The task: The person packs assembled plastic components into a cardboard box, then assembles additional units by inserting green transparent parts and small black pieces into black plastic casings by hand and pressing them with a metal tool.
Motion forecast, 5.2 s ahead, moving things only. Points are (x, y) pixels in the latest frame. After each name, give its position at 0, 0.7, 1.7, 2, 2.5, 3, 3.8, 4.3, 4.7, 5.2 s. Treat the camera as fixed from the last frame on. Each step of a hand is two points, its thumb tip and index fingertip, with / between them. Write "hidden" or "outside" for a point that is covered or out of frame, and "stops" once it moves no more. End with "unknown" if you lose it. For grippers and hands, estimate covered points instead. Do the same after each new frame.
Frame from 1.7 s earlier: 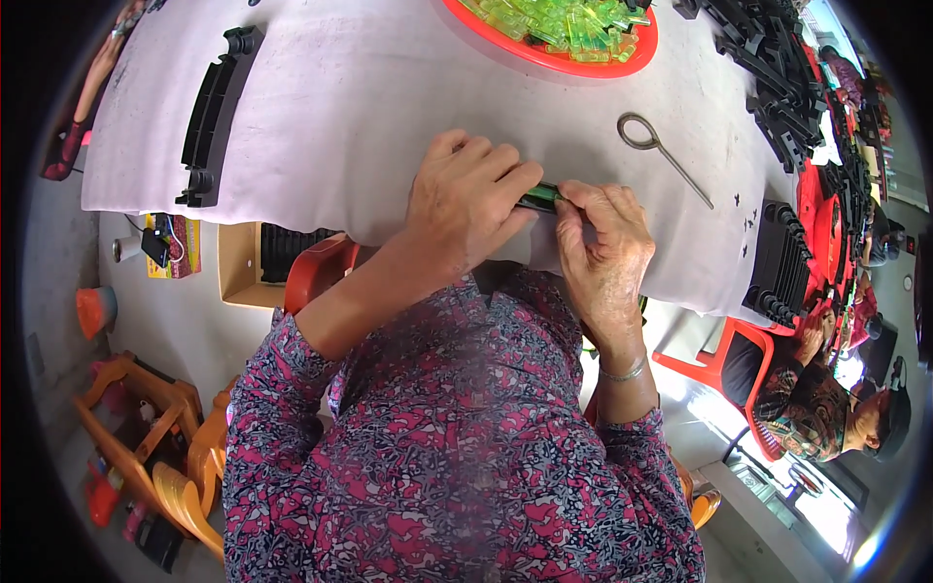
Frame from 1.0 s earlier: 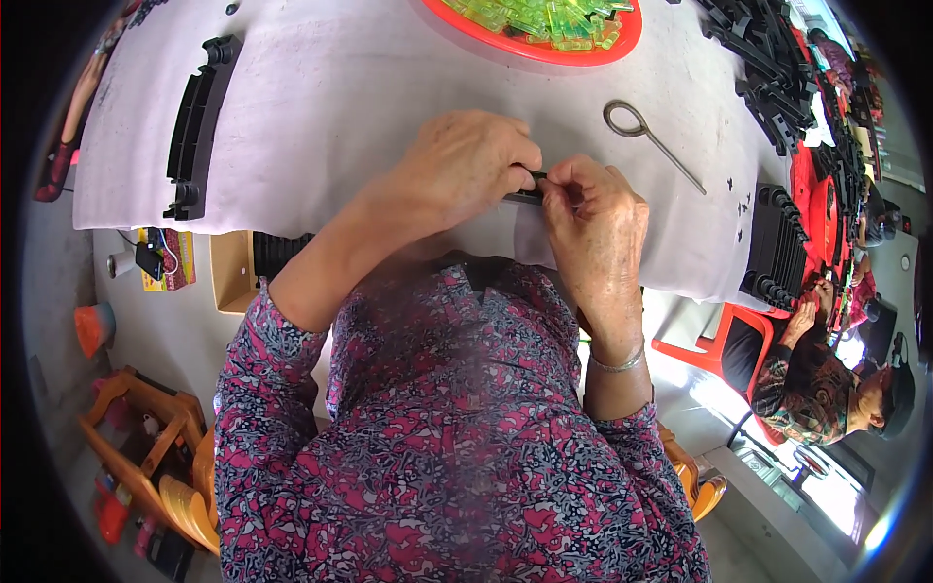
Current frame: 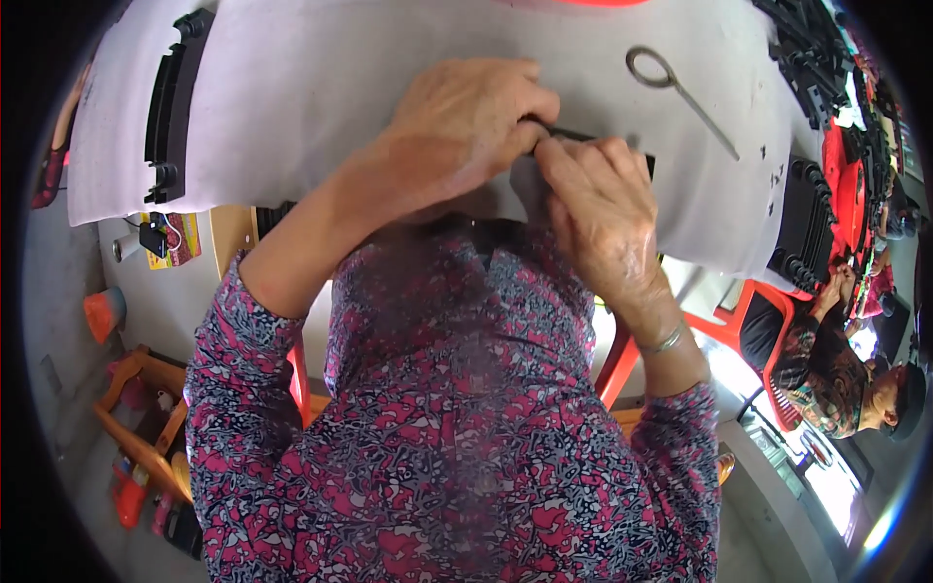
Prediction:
long black plastic casing: (557, 136) (550, 148) (547, 147) (547, 147) (545, 152) (580, 160) (538, 144) (534, 140) (525, 142) hidden
green transparent insert: (549, 136) (547, 137) (548, 137) hidden hidden hidden (536, 136) (531, 133) (527, 134) hidden
metal tool with loop handle: (682, 92) (668, 89) (705, 125) (728, 134) (738, 135) (718, 112) (730, 148) (729, 141) (650, 129) (710, 128)
left hand: (533, 126)/(532, 112) (501, 168)/(521, 111) (576, 105)/(623, 31) (633, 148)/(666, 101) (622, 155)/(644, 120) (630, 154)/(652, 115) (485, 164)/(520, 94) (485, 157)/(504, 111) (487, 162)/(503, 108) (651, 107)/outside
right hand: (553, 182)/(544, 150) (632, 79)/(666, 51) (821, 76)/(757, 121) (821, 88)/(755, 121) (801, 47)/(749, 118) (770, 28)/(727, 107) (841, 110)/(814, 135) (869, 140)/(804, 151) (820, 96)/(753, 143) (793, 108)/(728, 136)

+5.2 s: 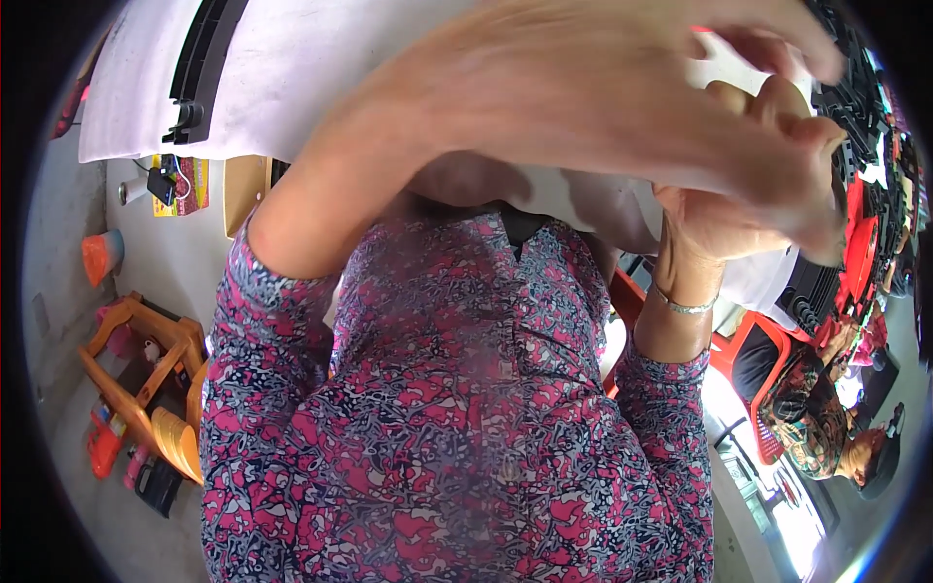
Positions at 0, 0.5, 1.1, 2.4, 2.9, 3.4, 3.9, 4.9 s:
long black plastic casing: hidden hidden (593, 141) (604, 154) (627, 159) (627, 159) (586, 146) (627, 136)
metal tool with loop handle: (774, 170) (817, 183) (793, 184) (736, 125) stops
small flat black plastic strip: hidden hidden hidden outside (612, 85) (634, 117) (658, 145) (642, 140)
left hand: (729, 139)/outside (729, 125)/(727, 52) (567, 106)/(581, 63) (568, 166)/(591, 129) (606, 96)/(613, 78) (629, 127)/(636, 119) (555, 154)/(582, 109) (606, 151)/(629, 122)
right hand: (843, 168)/(784, 178) (837, 161)/(791, 164) (813, 112)/(788, 111) outside (626, 125)/(643, 103) (651, 129)/(649, 132) (687, 152)/(679, 166) (666, 148)/(665, 168)

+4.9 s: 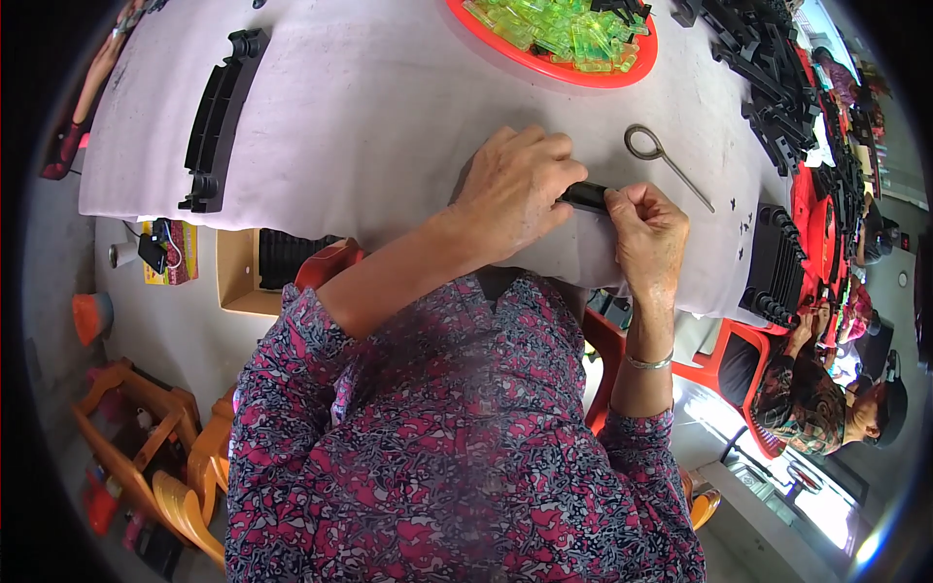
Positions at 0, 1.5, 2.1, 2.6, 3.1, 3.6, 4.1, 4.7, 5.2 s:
left hand: (558, 206)/(574, 178) (550, 210)/(572, 182) (545, 210)/(566, 199) (542, 212)/(564, 196) (534, 213)/(558, 196) (535, 213)/(559, 196) (532, 212)/(562, 199) (533, 216)/(563, 199) (534, 218)/(555, 201)
right hand: (609, 194)/(611, 211) (610, 193)/(612, 207) (610, 195)/(609, 204) (597, 223)/(611, 199) (581, 220)/(580, 199) (581, 219)/(580, 205) (616, 214)/(621, 198) (604, 206)/(603, 210) (604, 199)/(604, 209)

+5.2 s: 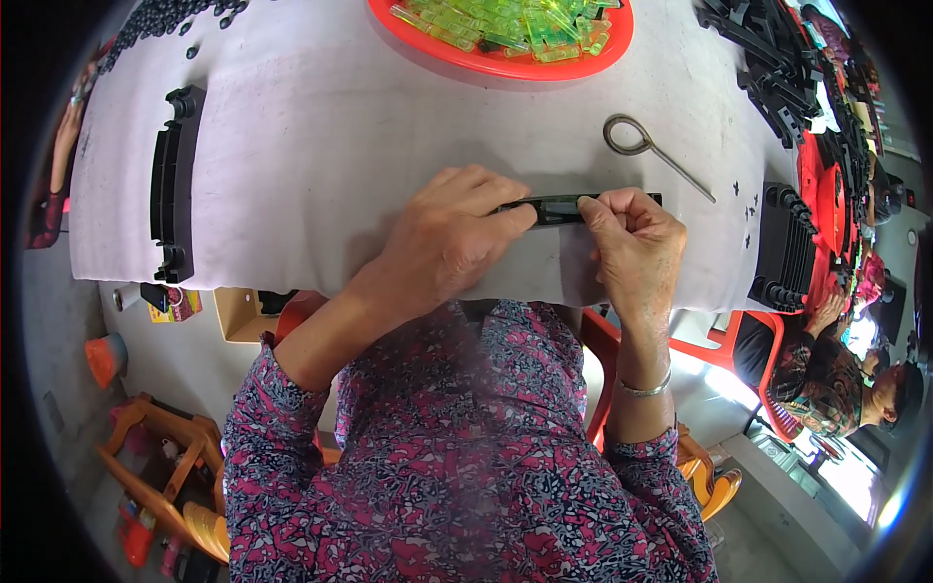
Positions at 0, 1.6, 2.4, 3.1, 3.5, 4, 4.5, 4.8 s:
small flat black plastic strip: (561, 210) (568, 202) (594, 203) (605, 217) (567, 198) stops
left hand: (507, 236)/(527, 216) (510, 229)/(535, 213) (525, 236)/(531, 202) (567, 214)/(570, 192) (525, 223)/(534, 182) (527, 227)/(534, 189) (519, 237)/(539, 212) (518, 231)/(532, 215)
right hand: (585, 204)/(587, 214) (590, 193)/(593, 207) (620, 195)/(613, 208) (629, 216)/(625, 220) (597, 188)/(593, 205) (592, 187)/(593, 199) stops

